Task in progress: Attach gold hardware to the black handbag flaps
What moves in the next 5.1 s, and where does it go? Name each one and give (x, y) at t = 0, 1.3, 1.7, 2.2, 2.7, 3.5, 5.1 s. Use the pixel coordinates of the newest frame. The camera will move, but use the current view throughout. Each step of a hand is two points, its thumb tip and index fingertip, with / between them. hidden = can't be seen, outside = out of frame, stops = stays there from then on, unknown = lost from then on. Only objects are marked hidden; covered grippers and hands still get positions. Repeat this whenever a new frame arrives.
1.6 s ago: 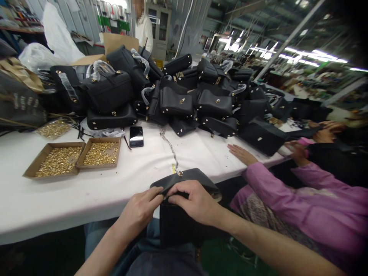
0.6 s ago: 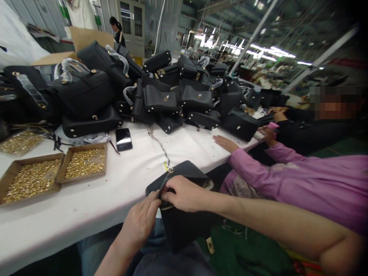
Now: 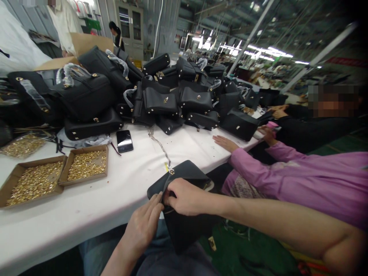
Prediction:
black handbag with gold clasp: (183, 205) (187, 209) (188, 211) (186, 212) (187, 209) (187, 207) (177, 176)
left hand: (157, 212)/(164, 206) (158, 202)/(167, 199) (160, 203)/(169, 199) (161, 203)/(169, 198) (161, 204)/(169, 200) (161, 213)/(167, 202) (154, 176)/(163, 168)
right hand: (168, 200)/(168, 204) (173, 207)/(170, 200) (175, 204)/(172, 202) (175, 204)/(171, 206) (174, 204)/(171, 201) (175, 207)/(172, 208) (167, 171)/(160, 164)

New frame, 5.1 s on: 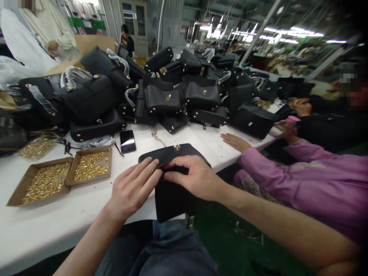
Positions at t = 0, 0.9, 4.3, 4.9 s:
black handbag with gold clasp: (175, 182) (168, 186) (170, 182) (167, 181)
left hand: (152, 181)/(161, 173) (146, 192)/(151, 184) (148, 193)/(148, 197) (148, 193)/(147, 197)
right hand: (165, 177)/(158, 169) (150, 186)/(143, 182) (153, 184)/(156, 186) (152, 186)/(150, 191)

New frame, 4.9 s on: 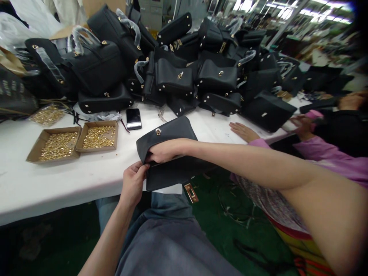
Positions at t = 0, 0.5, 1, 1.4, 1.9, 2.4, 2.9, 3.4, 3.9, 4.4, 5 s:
black handbag with gold clasp: (171, 156) (172, 160) (172, 163) (172, 164) (172, 163) (171, 164) (169, 165) (169, 164) (164, 162) stops
left hand: (151, 164)/(150, 168) (149, 164)/(150, 164) (147, 164)/(148, 167) (148, 164)/(148, 169) (149, 167)/(149, 172) (150, 168)/(151, 171) (147, 170)/(147, 177) (145, 169)/(143, 179) (144, 169)/(141, 179) (145, 170)/(143, 177) (142, 171)/(140, 179)
right hand: (156, 159)/(154, 164) (150, 160)/(150, 164) (149, 160)/(148, 162) (151, 162)/(150, 165) (150, 163)/(151, 165) (149, 164)/(153, 166) (150, 163)/(152, 166) (147, 163)/(151, 165) stops

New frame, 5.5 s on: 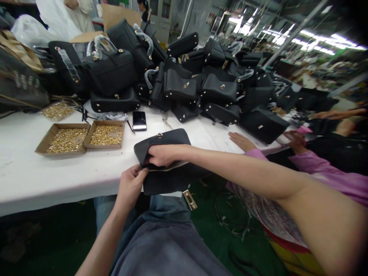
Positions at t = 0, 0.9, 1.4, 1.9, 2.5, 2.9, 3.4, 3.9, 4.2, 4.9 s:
black handbag with gold clasp: (167, 163) (180, 181) (179, 188) (185, 189) (181, 192) (181, 195) (162, 210) (152, 244) (145, 259) (144, 257)
left hand: (149, 169)/(146, 176) (158, 179)/(157, 185) (157, 183)/(159, 190) (146, 186)/(149, 163) (151, 189)/(158, 170) (148, 190)/(154, 179) (137, 196)/(140, 193) (125, 244)/(127, 236) (118, 254)/(122, 243) (118, 257)/(117, 243)
right hand: (148, 162)/(148, 166) (161, 178)/(159, 170) (161, 186)/(162, 184) (167, 183)/(167, 180) (166, 187)/(167, 183) (159, 188)/(161, 185) (146, 193)/(141, 191) (128, 241)/(124, 243) (120, 251)/(116, 255) (119, 244)/(120, 248)

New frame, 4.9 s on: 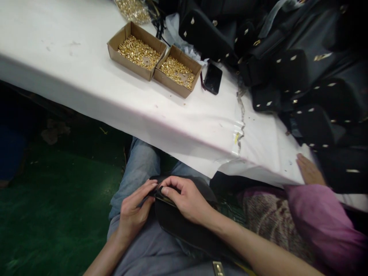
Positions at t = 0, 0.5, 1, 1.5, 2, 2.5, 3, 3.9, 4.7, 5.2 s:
left hand: (151, 196)/(157, 185) (150, 200)/(156, 187) (147, 199)/(155, 187) (149, 204)/(155, 191) (150, 202)/(156, 192) (153, 200)/(158, 192) (155, 196)/(159, 188) (153, 200)/(162, 199) stops
right hand: (162, 189)/(160, 192) (161, 189)/(162, 193) (157, 191)/(156, 193) (159, 193)/(158, 198) (161, 192)/(158, 196) (167, 193)/(157, 197) (166, 198)/(158, 195) (171, 205)/(167, 207) (171, 206)/(169, 209) (170, 203)/(170, 208)

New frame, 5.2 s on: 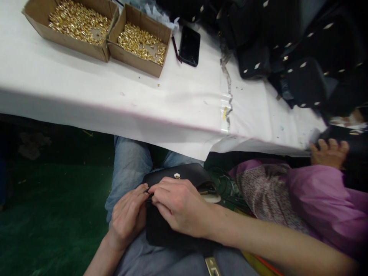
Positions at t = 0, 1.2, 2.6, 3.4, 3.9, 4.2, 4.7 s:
black handbag with gold clasp: (179, 207) (181, 204) (174, 209) (172, 213) (173, 210) (172, 212) (176, 206)
left hand: (142, 200)/(149, 195) (140, 201)/(148, 193) (134, 215)/(144, 204) (132, 220)/(141, 212) (134, 220)/(143, 213) (133, 209)/(138, 205) (138, 196)/(139, 186)
right hand: (157, 202)/(157, 207) (157, 188)/(153, 195) (143, 201)/(142, 202) (142, 201)/(138, 207) (146, 201)/(145, 205) (144, 199)/(135, 205) (146, 202)/(139, 199)

